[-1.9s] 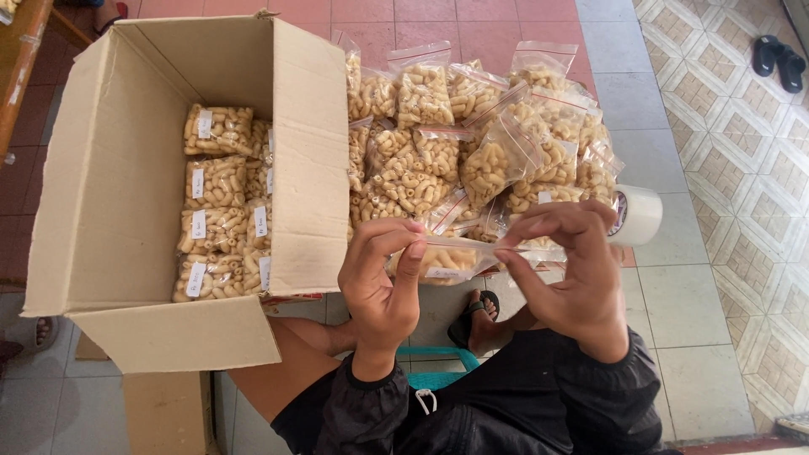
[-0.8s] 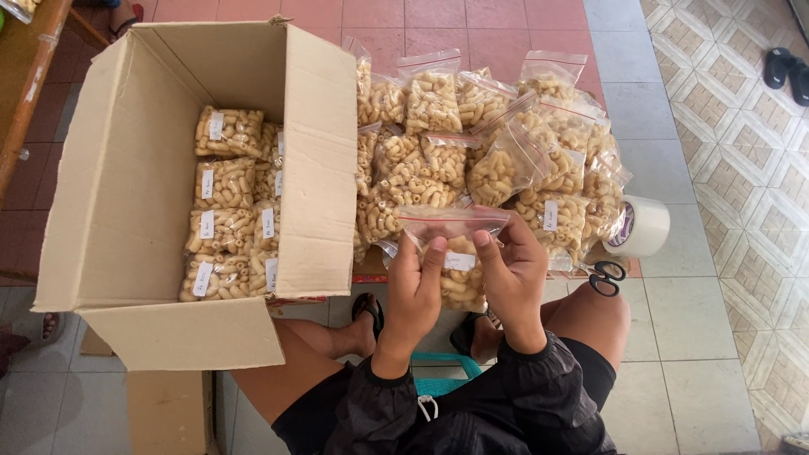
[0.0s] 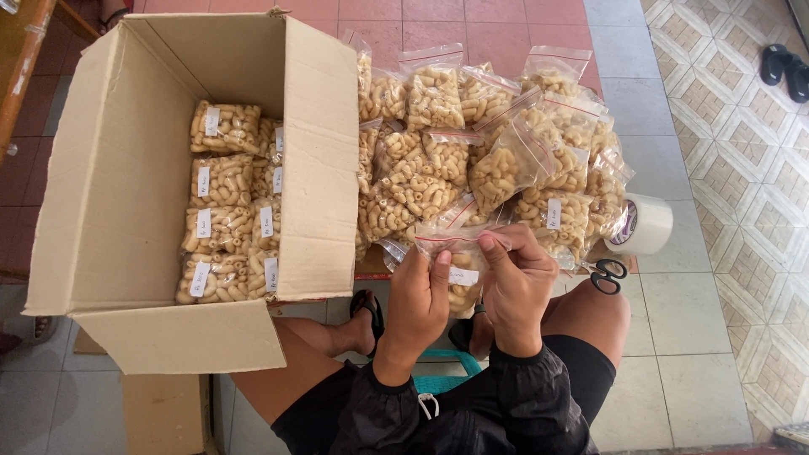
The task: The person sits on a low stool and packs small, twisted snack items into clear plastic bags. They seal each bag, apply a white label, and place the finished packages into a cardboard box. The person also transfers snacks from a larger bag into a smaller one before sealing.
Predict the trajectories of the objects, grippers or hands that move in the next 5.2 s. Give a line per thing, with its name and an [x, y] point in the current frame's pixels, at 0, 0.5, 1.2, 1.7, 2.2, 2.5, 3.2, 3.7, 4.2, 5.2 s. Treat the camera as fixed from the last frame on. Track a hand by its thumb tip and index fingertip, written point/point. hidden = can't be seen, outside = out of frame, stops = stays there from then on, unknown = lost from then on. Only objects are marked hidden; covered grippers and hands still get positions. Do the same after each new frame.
labeled clear zip bag of snacks: [460, 272] [456, 272] [452, 278] [455, 283] [458, 290] [456, 285] [457, 286] [454, 283] [455, 280] [454, 297]
left hand: [443, 257]/[449, 237] [441, 251]/[442, 232] [432, 254]/[443, 239] [441, 256]/[456, 248] [441, 265]/[452, 253] [444, 264]/[451, 252] [425, 268]/[446, 255] [421, 260]/[439, 264] [420, 249]/[432, 276] [426, 240]/[417, 239]
right hand: [485, 237]/[488, 245] [453, 259]/[476, 223] [461, 256]/[464, 234] [465, 255]/[465, 252] [469, 259]/[471, 247] [498, 253]/[496, 251] [489, 267]/[491, 252] [476, 264]/[486, 239] [504, 253]/[516, 234] [440, 338]/[480, 276]

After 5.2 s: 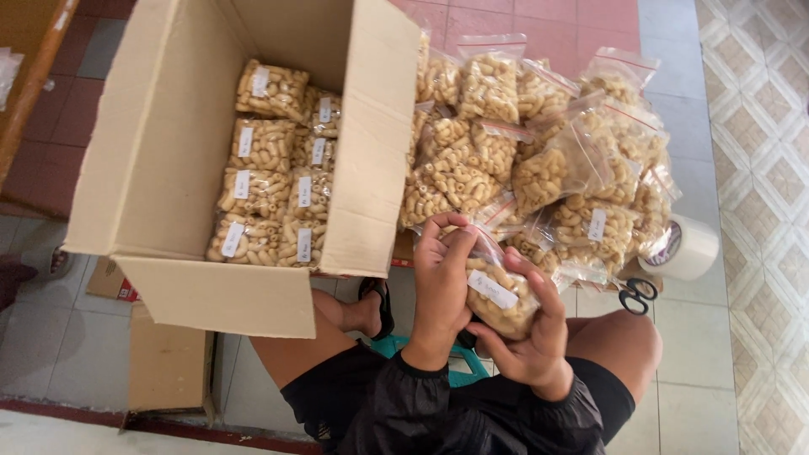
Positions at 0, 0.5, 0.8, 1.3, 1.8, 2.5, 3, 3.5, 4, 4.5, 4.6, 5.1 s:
labeled clear zip bag of snacks: [498, 291] [540, 323] [292, 148] [276, 134] [308, 145] stops
labeled clear zip bag of snacks: [554, 172] [554, 172] [554, 172] [554, 172] [554, 172] [554, 172] [554, 172] [554, 172] [554, 172] [558, 171] [553, 180] [497, 278]
left hand: [472, 229]/[463, 226] [438, 347]/[474, 261] [268, 216]/[248, 113] [261, 177]/[220, 150] [262, 185]/[234, 162] [259, 179]/[239, 164] [263, 182]/[245, 161] [251, 160]/[233, 134] [460, 255]/[466, 236] [459, 286]/[465, 264] [464, 278]/[471, 257] [465, 256]/[480, 250]
right hand: [475, 329]/[530, 273] [534, 373]/[567, 267] [356, 201]/[361, 63] [286, 122]/[276, 104] [307, 137]/[309, 113] [324, 122]/[335, 125] [207, 62]/[205, 49] [349, 261]/[346, 236] [586, 234]/[595, 235] [599, 175]/[603, 174] [589, 188]/[586, 192] [548, 258]/[558, 249]

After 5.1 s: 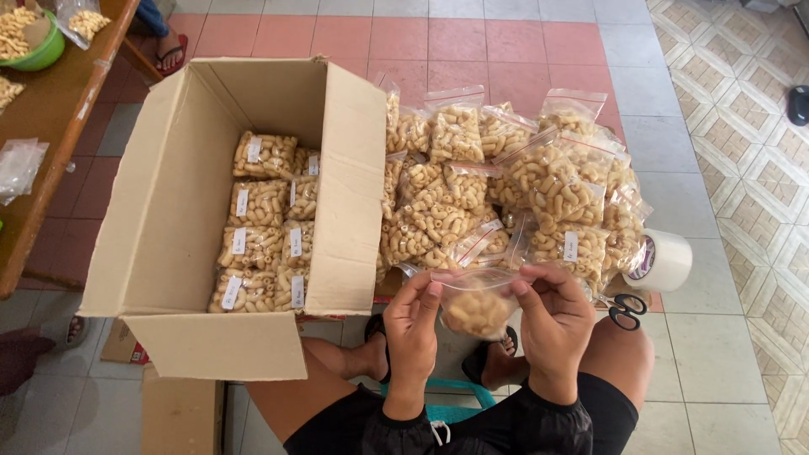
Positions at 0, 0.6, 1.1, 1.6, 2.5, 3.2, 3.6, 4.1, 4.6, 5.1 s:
labeled clear zip bag of snacks: [478, 305] [449, 320] [453, 324] [454, 319] [452, 306] [447, 307] [420, 308] [450, 308] [461, 301] [461, 303]
left hand: [436, 285]/[453, 279] [408, 293]/[421, 290] [448, 305]/[453, 295] [448, 301]/[453, 296] [431, 299]/[438, 297] [421, 303]/[430, 300] [373, 305]/[380, 293] [404, 287]/[410, 282] [438, 292]/[434, 282] [431, 297]/[432, 279]
right hand: [517, 281]/[525, 272] [494, 292]/[512, 268] [465, 306]/[485, 264] [462, 303]/[484, 266] [462, 295]/[477, 275] [495, 289]/[511, 273] [532, 280]/[547, 266] [469, 321]/[463, 290] [472, 288]/[471, 276] [501, 284]/[497, 264]

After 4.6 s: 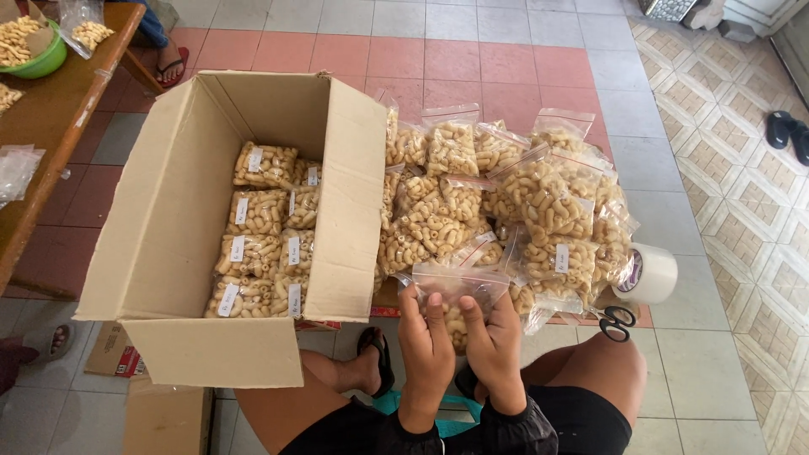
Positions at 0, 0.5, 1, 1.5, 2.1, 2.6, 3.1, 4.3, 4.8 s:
left hand: [435, 299]/[431, 290] [428, 304]/[429, 288] [448, 312]/[445, 301] [445, 312]/[446, 308] [435, 313]/[437, 303] [432, 314]/[424, 296] [423, 310]/[422, 300] [430, 302]/[429, 291] [420, 300]/[419, 288]
right hand: [468, 296]/[467, 285] [497, 291]/[492, 273] [504, 292]/[495, 294] [498, 299]/[497, 297] [472, 313]/[485, 273] [448, 308]/[459, 294] [465, 301]/[468, 294] [447, 303]/[452, 285] [474, 294]/[470, 289]

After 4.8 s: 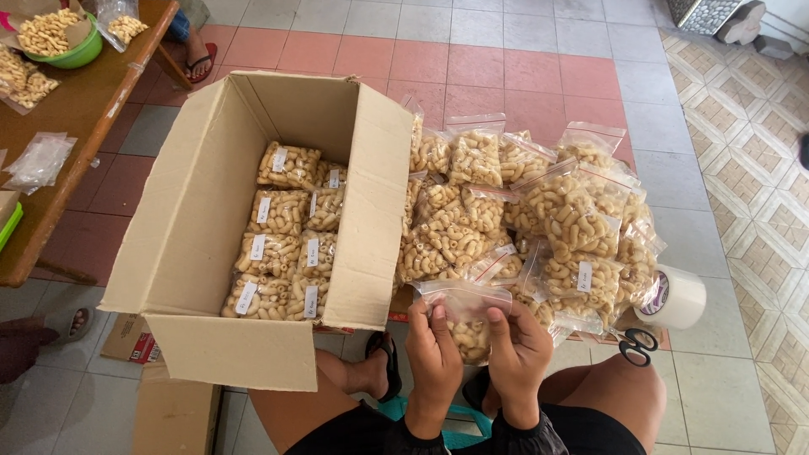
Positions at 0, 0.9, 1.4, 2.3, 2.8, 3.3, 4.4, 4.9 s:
labeled clear zip bag of snacks: [465, 325] [464, 328] [481, 338] [482, 337] [455, 336] [431, 314] [490, 319] [480, 340]
left hand: [438, 313]/[436, 300] [440, 306]/[428, 290] [452, 313]/[443, 288] [434, 340]/[446, 278] [455, 316]/[448, 285] [456, 328]/[416, 271] [500, 357]/[468, 293] [464, 358]/[494, 322]
right hand: [494, 310]/[489, 304] [513, 340]/[551, 317] [465, 347]/[465, 303] [511, 314]/[503, 305] [481, 328]/[462, 315] [442, 376]/[444, 304] [517, 333]/[513, 287] [479, 362]/[490, 305]

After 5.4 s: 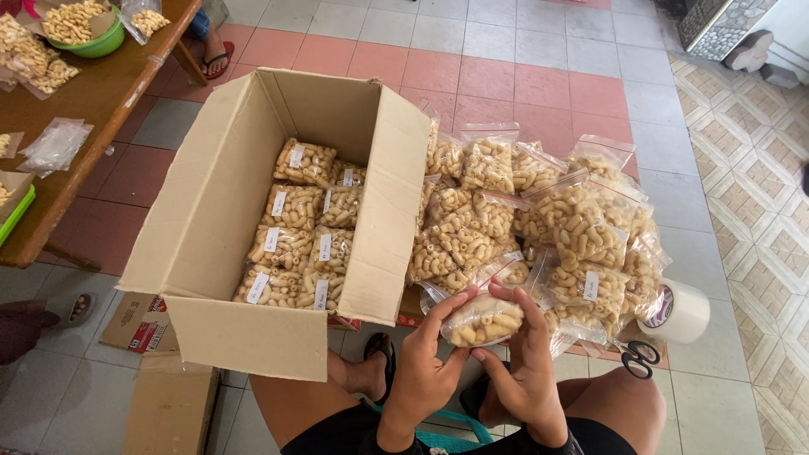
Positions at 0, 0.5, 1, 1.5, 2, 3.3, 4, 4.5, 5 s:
labeled clear zip bag of snacks: [483, 320] [473, 302] [459, 253] [341, 203] [316, 144] [358, 174] [357, 171] [352, 171] [346, 173]
left hand: [475, 339]/[467, 293] [464, 326]/[452, 277] [387, 333]/[380, 275] [257, 214]/[202, 179] [278, 243]/[208, 196] [278, 235]/[212, 191] [275, 234]/[211, 191] [274, 234]/[210, 193] [244, 240]/[208, 193]
right hand: [482, 349]/[516, 290] [481, 328]/[508, 273] [466, 277]/[494, 221] [365, 221]/[349, 164] [331, 159]/[316, 121] [361, 165]/[357, 155] [364, 154]/[371, 163] [358, 150]/[367, 161] [330, 163]/[335, 169]

